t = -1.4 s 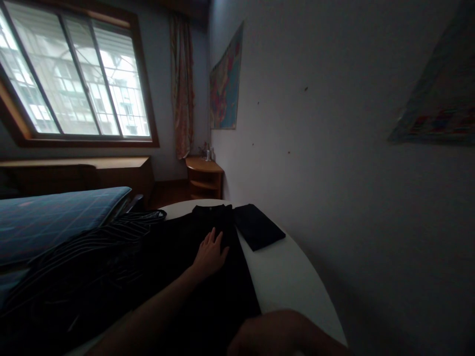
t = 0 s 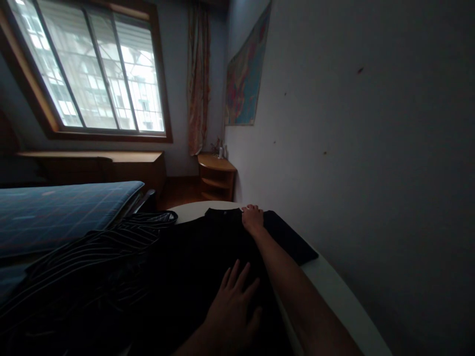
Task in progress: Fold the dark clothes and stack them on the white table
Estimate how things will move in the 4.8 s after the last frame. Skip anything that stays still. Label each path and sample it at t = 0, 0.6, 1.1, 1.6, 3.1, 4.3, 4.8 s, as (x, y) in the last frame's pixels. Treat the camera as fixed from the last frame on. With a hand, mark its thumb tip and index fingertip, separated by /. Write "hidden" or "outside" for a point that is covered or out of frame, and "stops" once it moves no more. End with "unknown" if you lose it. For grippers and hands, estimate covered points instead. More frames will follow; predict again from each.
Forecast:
black collared shirt: (212, 262) (207, 266) (205, 275) (207, 276) (206, 275) (208, 280) (207, 280)
left hand: (259, 314)/(261, 280) (231, 274)/(236, 267) (166, 244)/(165, 236) (186, 239)/(189, 237) (196, 240)/(197, 234) (170, 272)/(174, 256) (172, 277)/(184, 273)
right hand: (243, 213)/(241, 211) (220, 228)/(229, 219) (216, 234)/(222, 224) (207, 235)/(210, 220) (200, 221)/(195, 223) (203, 234)/(199, 224) (190, 225)/(194, 223)

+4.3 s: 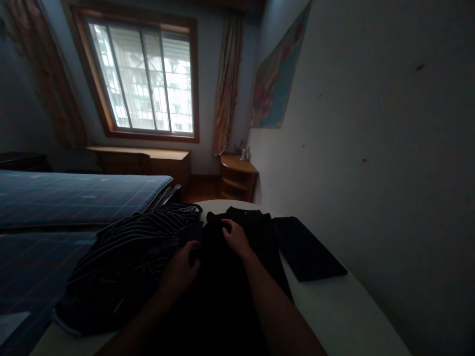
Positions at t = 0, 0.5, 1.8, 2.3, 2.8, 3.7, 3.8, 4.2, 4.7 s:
black collared shirt: (226, 273) (226, 273) (226, 279) (224, 276) (223, 272) (224, 271) (223, 272) (223, 273) (237, 273)
left hand: (195, 258)/(199, 245) (197, 262)/(207, 261) (197, 254)/(196, 248) (193, 258)/(194, 250) (192, 257)/(195, 248) (191, 259)/(201, 246) (192, 259)/(203, 249) (200, 255)/(206, 258) (219, 260)/(225, 260)
right hand: (225, 229)/(221, 220) (213, 220)/(216, 219) (207, 248)/(209, 239) (205, 226)/(203, 220) (207, 211)/(201, 211) (198, 222)/(202, 221) (198, 225)/(203, 222) (200, 233)/(205, 217) (222, 221)/(222, 209)

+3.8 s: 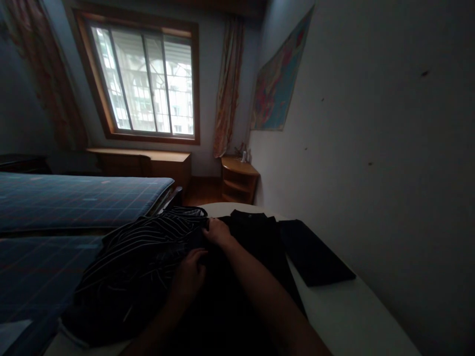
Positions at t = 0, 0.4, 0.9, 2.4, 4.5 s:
black collared shirt: (230, 277) (230, 279) (245, 279) (261, 278) (255, 288)
left hand: (199, 265)/(209, 254) (208, 261)/(214, 264) (227, 266)/(234, 266) (244, 291)/(254, 278) outside
right hand: (203, 229)/(207, 225) (205, 237)/(210, 221) (228, 224)/(227, 213) (248, 222)/(247, 216) (261, 309)/(253, 301)

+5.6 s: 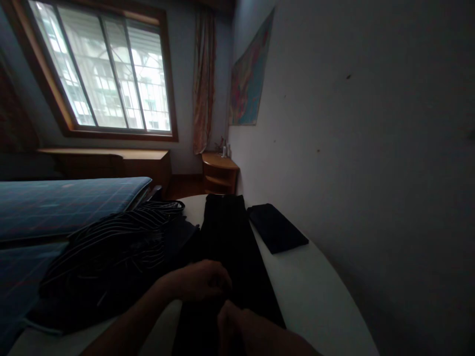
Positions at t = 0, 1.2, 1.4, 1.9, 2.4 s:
black collared shirt: (229, 257) (230, 264) (230, 265) (230, 269) (230, 275)
left hand: (216, 293)/(231, 291) (218, 255)/(223, 255) (218, 255)/(222, 255) (219, 259)/(223, 253) (201, 313)/(215, 282)
right hand: outside/(215, 337) (249, 339)/(235, 335) outside/(234, 325) outside outside

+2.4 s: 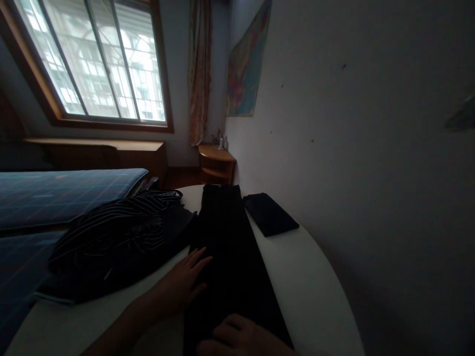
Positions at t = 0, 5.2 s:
black collared shirt: (226, 253) (223, 236)
right hand: outside (191, 195)/(199, 185)

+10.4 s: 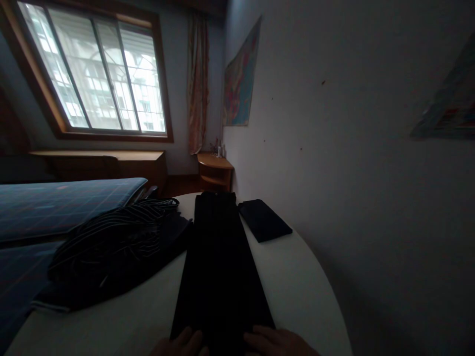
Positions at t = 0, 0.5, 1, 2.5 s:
black collared shirt: hidden hidden (221, 254) (220, 238)

